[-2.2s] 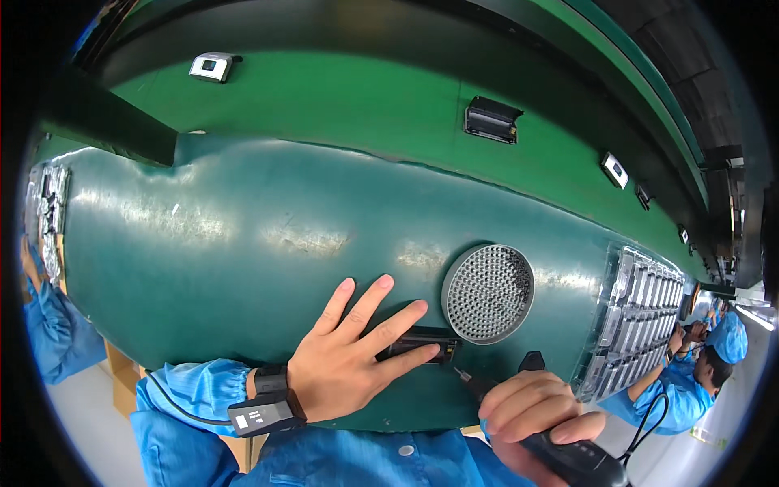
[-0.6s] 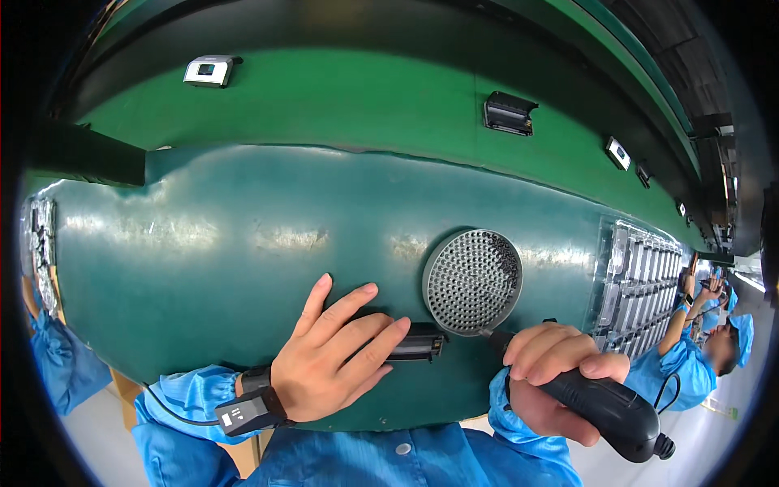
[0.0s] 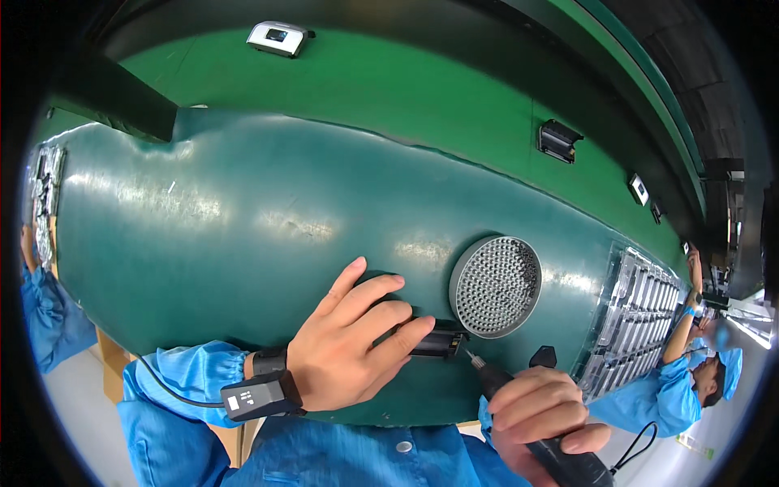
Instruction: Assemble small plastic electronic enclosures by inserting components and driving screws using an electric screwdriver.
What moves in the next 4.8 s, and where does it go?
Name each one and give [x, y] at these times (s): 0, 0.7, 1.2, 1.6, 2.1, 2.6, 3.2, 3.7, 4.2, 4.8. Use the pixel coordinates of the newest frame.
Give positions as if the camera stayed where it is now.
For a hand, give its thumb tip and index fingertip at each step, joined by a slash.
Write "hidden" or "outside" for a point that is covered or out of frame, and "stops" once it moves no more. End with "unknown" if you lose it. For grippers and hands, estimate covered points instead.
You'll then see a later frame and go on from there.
black electric screwdriver: [545, 441] [539, 428] [537, 425] [579, 409] [599, 381] [598, 381] [544, 446] [505, 439] [513, 436] [494, 445]
left hand: [395, 357]/[426, 323] [396, 359]/[426, 328] [393, 360]/[427, 327] [390, 362]/[421, 330] [397, 375]/[420, 319] [393, 366]/[413, 334] [399, 362]/[419, 336] stops
right hand: outside/[585, 443] outside/[568, 423] outside/[552, 415] [582, 458]/[591, 383] [613, 434]/[625, 353] [608, 438]/[620, 351] outside/[587, 437] outside/[538, 426] outside/[535, 409] outside/[501, 418]

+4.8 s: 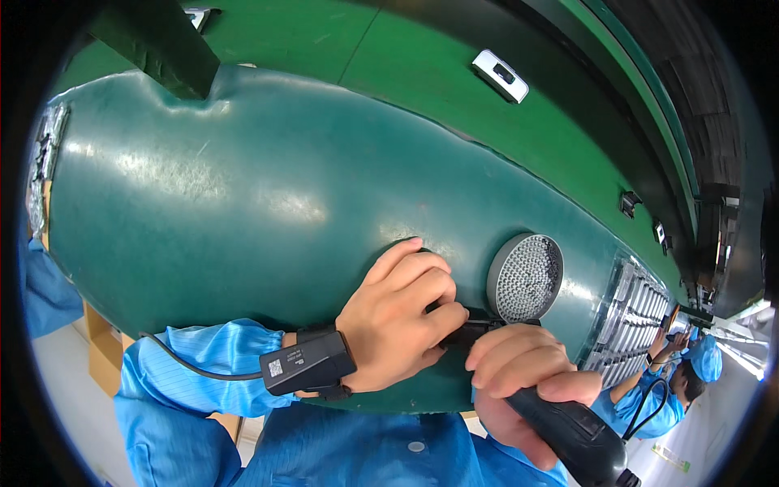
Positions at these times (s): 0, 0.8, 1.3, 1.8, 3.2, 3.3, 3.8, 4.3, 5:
black electric screwdriver: [548, 414] [619, 368] [616, 362] [617, 390] [609, 382] [626, 359] [643, 344] [616, 322] [609, 332]
black and silver plastic enclosure: [463, 329] [447, 329] [447, 330] [453, 328] [448, 325] [444, 322] [428, 322] [429, 328] [436, 340]
left hand: [437, 342]/[458, 321] [422, 349]/[447, 323] [420, 350]/[446, 322] [426, 343]/[451, 317] [421, 338]/[447, 314] [416, 333]/[443, 311] [404, 313]/[429, 308] [394, 309]/[421, 316] [405, 315]/[442, 318]
right hand: [538, 475]/[558, 389] [628, 414]/[637, 343] [626, 412]/[634, 337] [641, 441]/[653, 370] [625, 424]/[621, 354] [649, 396]/[652, 333] [652, 376]/[648, 311] [641, 351]/[627, 294] [639, 371]/[631, 303]

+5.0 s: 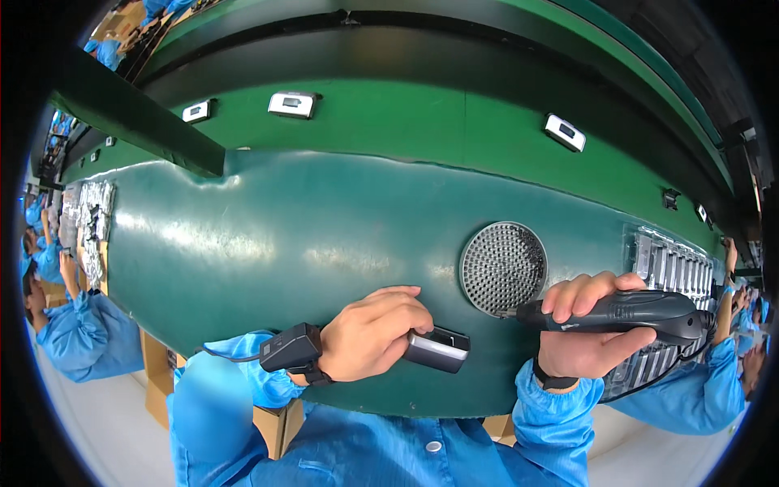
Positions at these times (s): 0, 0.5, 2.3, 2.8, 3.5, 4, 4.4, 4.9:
black electric screwdriver: [609, 312] [608, 313] [560, 329] [592, 307] [611, 323] [596, 310] [581, 298] [587, 295]
black and silver plastic enclosure: [432, 348] [439, 344] [431, 322] [447, 330] hidden hidden hidden [453, 318]
left hand: [401, 328]/[427, 324] [407, 334]/[428, 322] [423, 390]/[428, 380] [470, 312]/[478, 311] [470, 351]/[486, 337] [466, 367]/[478, 355] [473, 370]/[488, 362] [484, 282]/[495, 262]
right hand: [656, 348]/[626, 272] [659, 345]/[630, 271] [606, 341]/[538, 305] [620, 321]/[566, 277] [645, 341]/[619, 291] [636, 314]/[595, 276] [621, 286]/[582, 265] [629, 280]/[593, 260]

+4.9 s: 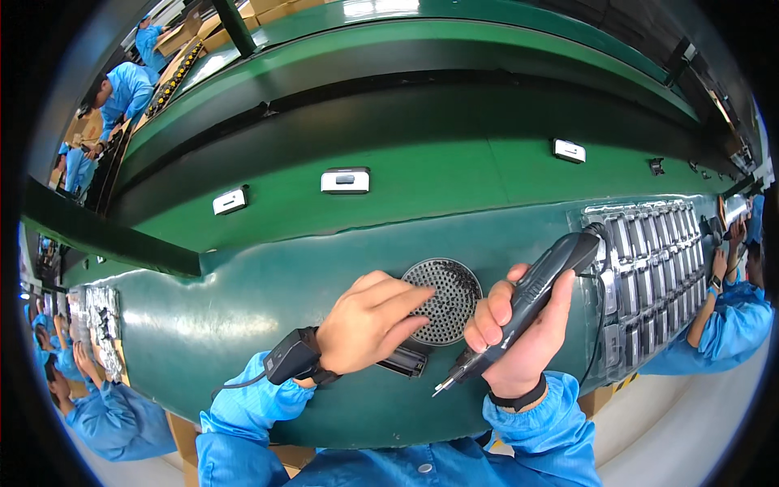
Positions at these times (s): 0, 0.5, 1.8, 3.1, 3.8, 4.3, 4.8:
black electric screwdriver: [526, 304] [529, 307] [397, 438] [343, 420] [357, 413] [362, 419] [528, 377]
black and silver plastic enclosure: [402, 359] hidden [399, 375] [382, 376] [372, 373] [364, 371] [368, 378]
left hand: [424, 321]/[427, 301] [436, 370]/[436, 362] [396, 403]/[401, 365] [394, 398]/[399, 365] [393, 386]/[396, 369] [391, 379]/[388, 372] [381, 395]/[387, 364]
right hand: [572, 273]/[517, 270] [578, 275]/[523, 269] [388, 444]/[401, 429] [353, 452]/[330, 417] [364, 442]/[344, 423] [346, 455]/[362, 436] [627, 450]/[556, 354]

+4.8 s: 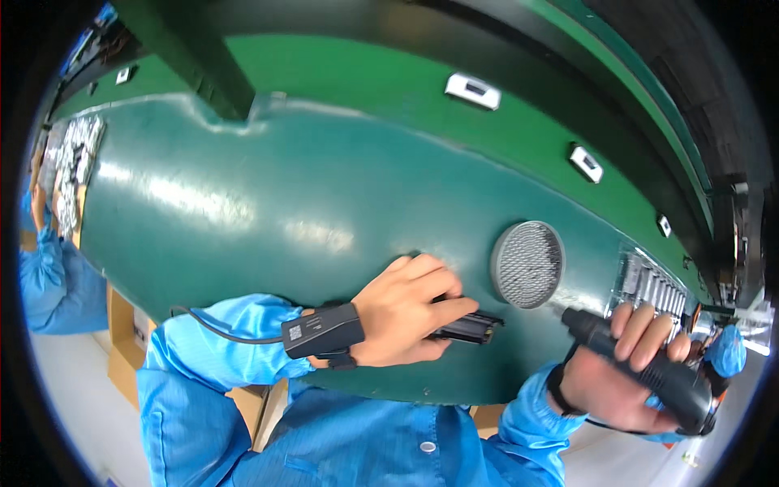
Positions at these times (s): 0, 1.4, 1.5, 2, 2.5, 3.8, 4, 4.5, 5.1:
black electric screwdriver: [639, 363] [609, 291] [616, 290] [609, 288] [627, 347] [592, 307] [591, 306] [577, 340] [561, 331]
black and silver plastic enclosure: [465, 325] [400, 69] [425, 58] [538, 109] stops
black and silver plastic enclosure: [472, 91] [472, 91] [472, 91] [503, 119] [431, 281] [438, 276] stops
left hand: [439, 341]/[472, 312] [396, 72]/[398, 45] [424, 73]/[430, 49] [490, 132]/[523, 102] [419, 308]/[443, 291] [415, 300]/[442, 281] [419, 297]/[443, 279] stops
right hand: [681, 420]/[675, 351] [645, 308]/[635, 273] [644, 311]/[638, 277] [639, 311]/[633, 273] [650, 394]/[632, 319] [641, 351]/[594, 279] [638, 349]/[593, 281] [632, 390]/[581, 323] [593, 371]/[550, 320]

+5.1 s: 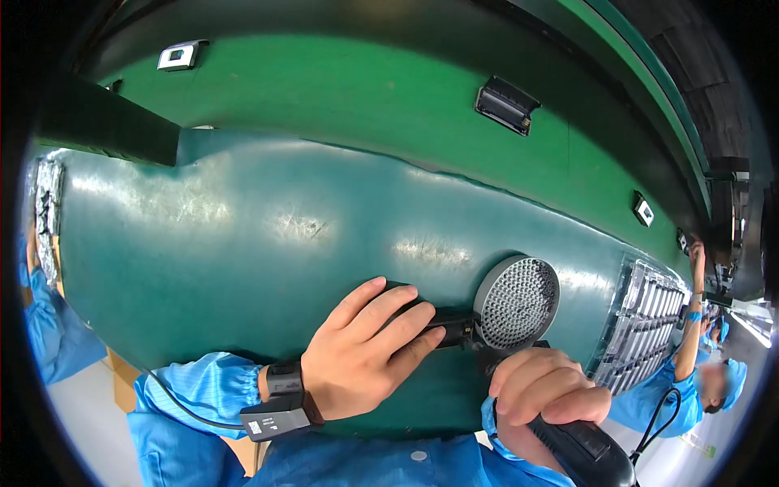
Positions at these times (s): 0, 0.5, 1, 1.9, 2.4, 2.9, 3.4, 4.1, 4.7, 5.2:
black electric screwdriver: [560, 429] [600, 395] [593, 385] [605, 404] [538, 430] [521, 429] [496, 449] [606, 386] [598, 381] [574, 431]
black and silver plastic enclosure: [436, 331] [431, 331] [425, 329] [421, 328] [434, 331] [439, 333] [437, 330] [420, 328] stops
left hand: [411, 351]/[436, 336] [409, 358]/[433, 326] [396, 352]/[408, 318] [391, 353]/[401, 313] [403, 356]/[422, 319] [406, 356]/[425, 317] [404, 352]/[424, 314] [391, 354]/[404, 317] stops
right hand: [583, 470]/[551, 415] [643, 453]/[623, 385] [645, 428]/[608, 367] [640, 452]/[610, 385] [604, 480]/[541, 416] outside/[525, 416] [481, 446]/[489, 417] [644, 433]/[622, 360] [622, 411]/[598, 353] [609, 478]/[588, 415]

